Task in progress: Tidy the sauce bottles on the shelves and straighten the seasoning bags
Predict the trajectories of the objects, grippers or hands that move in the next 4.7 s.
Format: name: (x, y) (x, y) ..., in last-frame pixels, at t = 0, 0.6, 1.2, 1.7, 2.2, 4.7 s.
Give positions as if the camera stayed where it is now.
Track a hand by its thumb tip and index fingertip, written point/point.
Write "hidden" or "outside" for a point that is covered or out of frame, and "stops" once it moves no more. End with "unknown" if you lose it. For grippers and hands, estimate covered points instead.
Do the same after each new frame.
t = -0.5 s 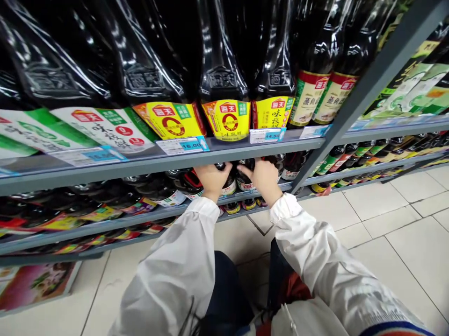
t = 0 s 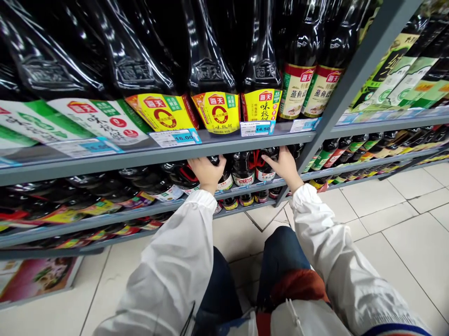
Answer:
left hand: (221, 157)/(206, 150) (221, 156)/(209, 151) (221, 156)/(209, 151) (222, 158)/(211, 152) (222, 157)/(211, 151) (212, 147)/(207, 130)
right hand: (264, 156)/(274, 142) (262, 155)/(279, 145) (269, 160)/(271, 138) (307, 158)/(305, 151) unknown

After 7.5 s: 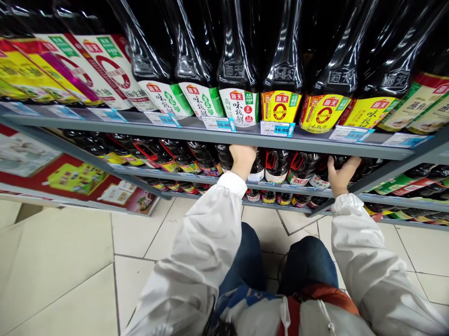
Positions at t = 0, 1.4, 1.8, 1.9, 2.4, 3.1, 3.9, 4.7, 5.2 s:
soy sauce jug with red and white label: (347, 170) (344, 168) (345, 167) (345, 167) (345, 167) (343, 167) (354, 176) stops
right hand: (329, 159)/(349, 151) (329, 159)/(349, 151) (328, 160)/(356, 151) (329, 160)/(357, 150) (330, 160)/(356, 150) (324, 158)/(351, 149) (374, 178)/(371, 173) (358, 157)/(367, 162) (363, 167)/(365, 166)

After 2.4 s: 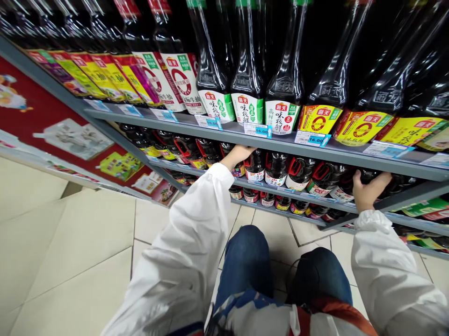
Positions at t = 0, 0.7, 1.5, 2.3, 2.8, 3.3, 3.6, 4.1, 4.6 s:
soy sauce jug with red and white label: (370, 182) (368, 182) (383, 192) (377, 191) (377, 191) (376, 188) (376, 188) hidden hidden
right hand: (354, 173)/(383, 167) (348, 171)/(378, 165) (406, 197)/(402, 192) (385, 174)/(395, 180) (391, 185)/(392, 184) (347, 196)/(363, 188) (260, 182)/(261, 166) (250, 158)/(259, 147) (249, 157)/(260, 147)

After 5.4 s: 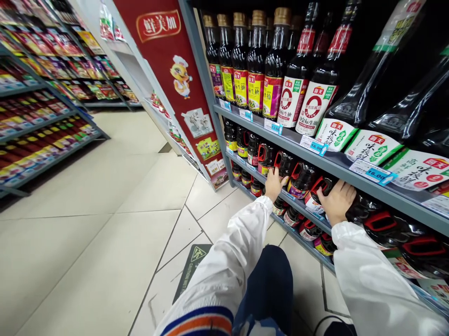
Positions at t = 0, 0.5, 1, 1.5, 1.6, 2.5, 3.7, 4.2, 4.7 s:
left hand: (288, 177)/(280, 167) (259, 166)/(254, 157) unknown

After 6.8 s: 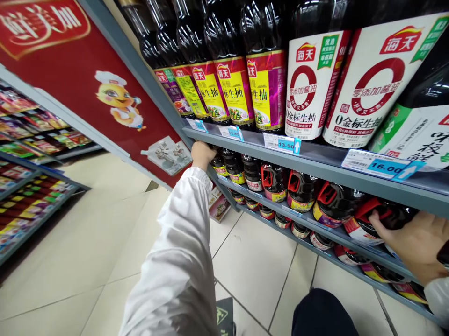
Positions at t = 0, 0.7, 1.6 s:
left hand: (217, 147)/(209, 143) (228, 166)/(220, 147) (374, 186)/(351, 148)
right hand: (369, 210)/(414, 202) (375, 211)/(394, 211) (397, 259)/(420, 220)

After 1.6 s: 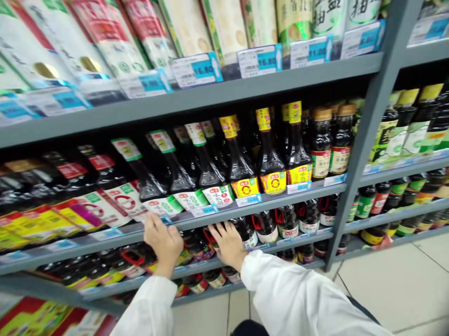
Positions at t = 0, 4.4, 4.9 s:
left hand: (174, 225)/(151, 214) (289, 246)/(285, 238) (293, 246)/(284, 238)
right hand: (215, 252)/(209, 226) (299, 245)/(301, 236) (300, 244)/(303, 237)

